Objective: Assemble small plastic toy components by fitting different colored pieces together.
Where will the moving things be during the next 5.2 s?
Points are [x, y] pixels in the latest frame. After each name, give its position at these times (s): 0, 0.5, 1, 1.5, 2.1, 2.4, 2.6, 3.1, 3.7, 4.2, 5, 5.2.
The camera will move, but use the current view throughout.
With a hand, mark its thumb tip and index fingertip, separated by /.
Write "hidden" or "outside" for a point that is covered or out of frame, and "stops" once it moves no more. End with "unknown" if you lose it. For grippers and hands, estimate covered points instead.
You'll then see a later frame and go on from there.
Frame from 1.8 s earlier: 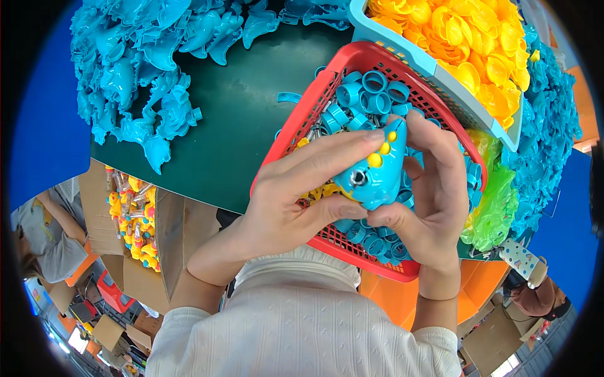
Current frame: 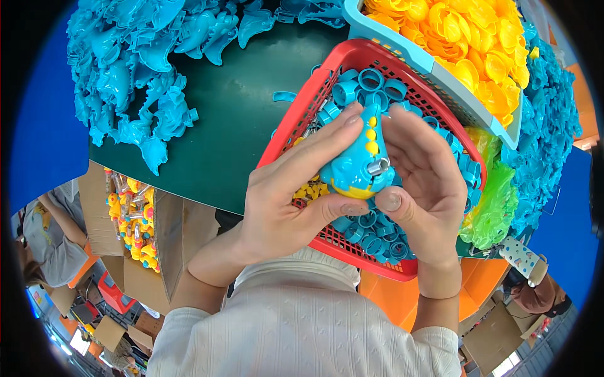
blue and yellow toy dinosaur body: [360, 162] [363, 164] [369, 175] [369, 174] [363, 180] [354, 179] [356, 182] [349, 148] [354, 169] [348, 169] [363, 173] [362, 174]
left hand: [364, 212]/[358, 121] [364, 207]/[366, 126] [361, 215]/[374, 141] [362, 222]/[376, 143] [380, 242]/[367, 114] [372, 220]/[367, 136] [369, 224]/[365, 140] [367, 211]/[332, 96] [362, 232]/[357, 122] [360, 234]/[351, 120] [355, 218]/[340, 116] [359, 220]/[356, 138]
right hand: [375, 205]/[390, 119] [372, 211]/[388, 111] [363, 231]/[391, 124] [369, 233]/[397, 123] [365, 231]/[378, 131] [375, 195]/[380, 155] [374, 196]/[380, 157] [366, 207]/[390, 131] [374, 217]/[386, 138] [364, 228]/[382, 141] [376, 219]/[393, 143] [378, 214]/[389, 147]

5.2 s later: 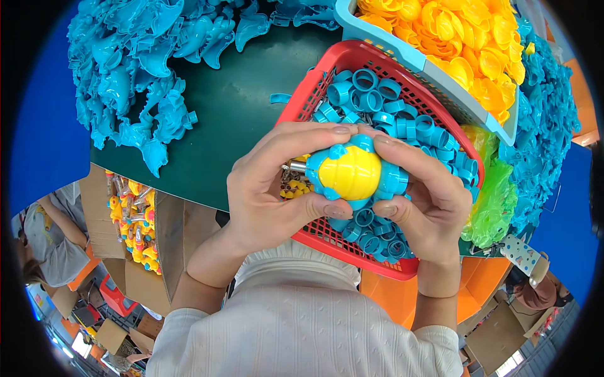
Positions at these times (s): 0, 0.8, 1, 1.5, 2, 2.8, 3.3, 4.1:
blue and yellow toy dinosaur body: [354, 172] [341, 156] [349, 165] [350, 169] [341, 166] [347, 175] [376, 216] [372, 195]
blue plastic ring: hidden hidden hidden hidden [409, 170] [398, 180] [420, 227] [415, 195]
left hand: [352, 218]/[347, 137] [344, 199]/[326, 116] [348, 207]/[337, 125] [350, 213]/[341, 131] [346, 214]/[329, 127] [352, 217]/[348, 141] [360, 247]/[380, 193] [364, 239]/[362, 157]
right hand: [371, 212]/[380, 145] [391, 207]/[393, 178] [381, 211]/[374, 200] [382, 218]/[373, 206] [403, 194]/[410, 143] [383, 197]/[398, 156] [468, 154]/[362, 168] [456, 185]/[397, 147]

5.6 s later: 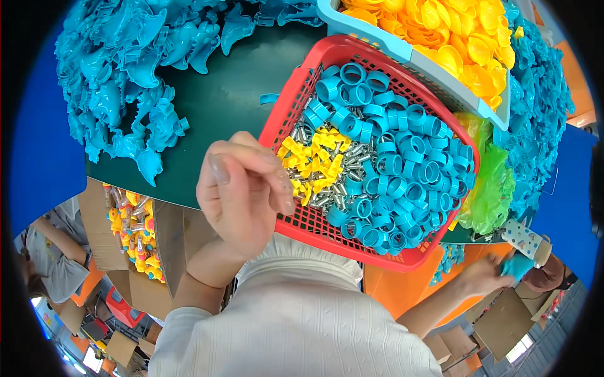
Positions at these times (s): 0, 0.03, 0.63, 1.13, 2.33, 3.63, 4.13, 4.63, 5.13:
blue dinosaur shell half: [162, 122] [162, 122] [162, 122] [170, 126] [273, 128] [317, 149] [326, 157] [311, 170] [300, 133]
small metal spring: hidden hidden hidden hidden hidden hidden [371, 160] [357, 175] [347, 95]
left hand: [222, 162]/[272, 162] [215, 163]/[266, 163] [205, 146]/[205, 138] [197, 128]/[189, 110] [206, 109]/[260, 71] [322, 157]/[315, 106] [337, 166]/[335, 129] [310, 168]/[320, 134] [311, 151]/[289, 95]
right hand: [516, 273]/[519, 249] [507, 283]/[509, 264] [516, 255]/[520, 249] [514, 180]/[514, 162] [350, 176]/[344, 167] [360, 198]/[360, 189] [379, 171]/[382, 158] [359, 188]/[373, 180] [405, 156]/[413, 127]

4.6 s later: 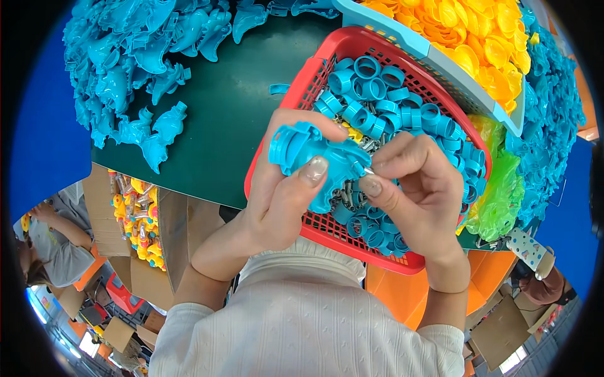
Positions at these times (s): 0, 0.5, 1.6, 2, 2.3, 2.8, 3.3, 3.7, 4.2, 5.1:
blue dinosaur shell half: [319, 162] [309, 123] [309, 131] [312, 142] [316, 148] [344, 176] [331, 167] [332, 160] [330, 141] [355, 161]
small metal spring: [367, 171] [359, 86] [358, 88] [363, 99] [364, 103] [374, 119] [369, 114] [372, 122] [384, 127] [395, 150]
yellow dinosaur spine piece: hidden hidden hidden hidden [391, 135] [376, 149] [365, 149] [365, 154] [366, 158] [376, 172]
left hand: [318, 160]/[329, 125] [320, 142]/[299, 84] [342, 174]/[300, 87] [347, 210]/[307, 96] [356, 218]/[309, 105] [367, 202]/[333, 134] [363, 216]/[326, 132] [355, 216]/[327, 122] [340, 166]/[328, 96] [368, 194]/[366, 130]
right hand: [368, 184]/[383, 176] [417, 153]/[427, 124] [357, 174]/[355, 162] [358, 182]/[355, 169] [379, 158]/[393, 140] [366, 168]/[396, 148] [367, 172]/[382, 139] [362, 177]/[377, 165] [469, 88]/[471, 81] [461, 36]/[460, 9]

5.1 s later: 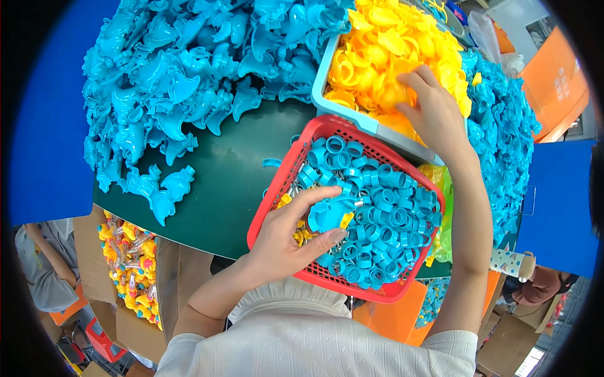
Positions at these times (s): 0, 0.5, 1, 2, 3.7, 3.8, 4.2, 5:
blue dinosaur shell half: [330, 213] [333, 209] [320, 208] [325, 222] [319, 224] [318, 224] [315, 195] [328, 206]
small metal spring: [359, 204] [361, 201] [354, 198] hidden hidden hidden [340, 166] [317, 178]
yellow dinosaur spine piece: [346, 221] [348, 218] [343, 219] [343, 238] [332, 240] [332, 240] [339, 192] [338, 198]
yellow dinosaur belly piece: hidden [395, 47] [406, 90] [329, 201] [321, 196] [321, 195] [305, 172] [301, 200]
left hand: [342, 238]/[337, 192] [340, 235]/[336, 190] [333, 236]/[326, 185] [324, 229]/[324, 194] [301, 209]/[307, 216] [301, 209]/[308, 213] [308, 209]/[300, 172] [307, 215]/[311, 175]
right hand: [408, 104]/[408, 81] [402, 46]/[401, 38] [411, 99]/[405, 84] [346, 205]/[349, 201] [344, 202]/[346, 201] [343, 203]/[345, 200] [361, 199]/[361, 165] [473, 153]/[474, 136]

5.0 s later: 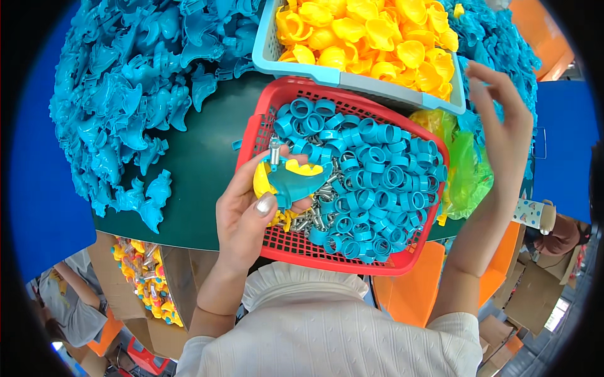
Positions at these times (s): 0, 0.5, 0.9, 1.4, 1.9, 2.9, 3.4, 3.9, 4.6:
small metal spring: [275, 153] [280, 150] [270, 157] [277, 163] [279, 171] [298, 176] [313, 180] [319, 177] [324, 180]
yellow dinosaur spine piece: [304, 169] [305, 163] [296, 161] [298, 162] [304, 170] [293, 155] [298, 158] [301, 159] [308, 161]
yellow dinosaur belly piece: [261, 181] [268, 177] [269, 189] [275, 194] [275, 202] [285, 201] [293, 206] [298, 206] [302, 206]
matching blue dinosaur shell half: hidden hidden [412, 92] [308, 161] [329, 156] [318, 168] [318, 168] [320, 178] [319, 176]
left hand: [267, 197]/[272, 150] [283, 190]/[281, 142] [294, 205]/[277, 155] [303, 219]/[270, 162] [301, 224]/[275, 164] [307, 219]/[271, 168] [313, 221]/[283, 176] [312, 224]/[287, 179] [317, 224]/[288, 159]
right hand: [463, 87]/[460, 66] [473, 66]/[472, 51] [447, 116]/[458, 95] [323, 186]/[312, 139] [354, 174]/[356, 149] [325, 203]/[313, 136] [324, 204]/[309, 139] [325, 212]/[305, 148] [324, 206]/[311, 133]

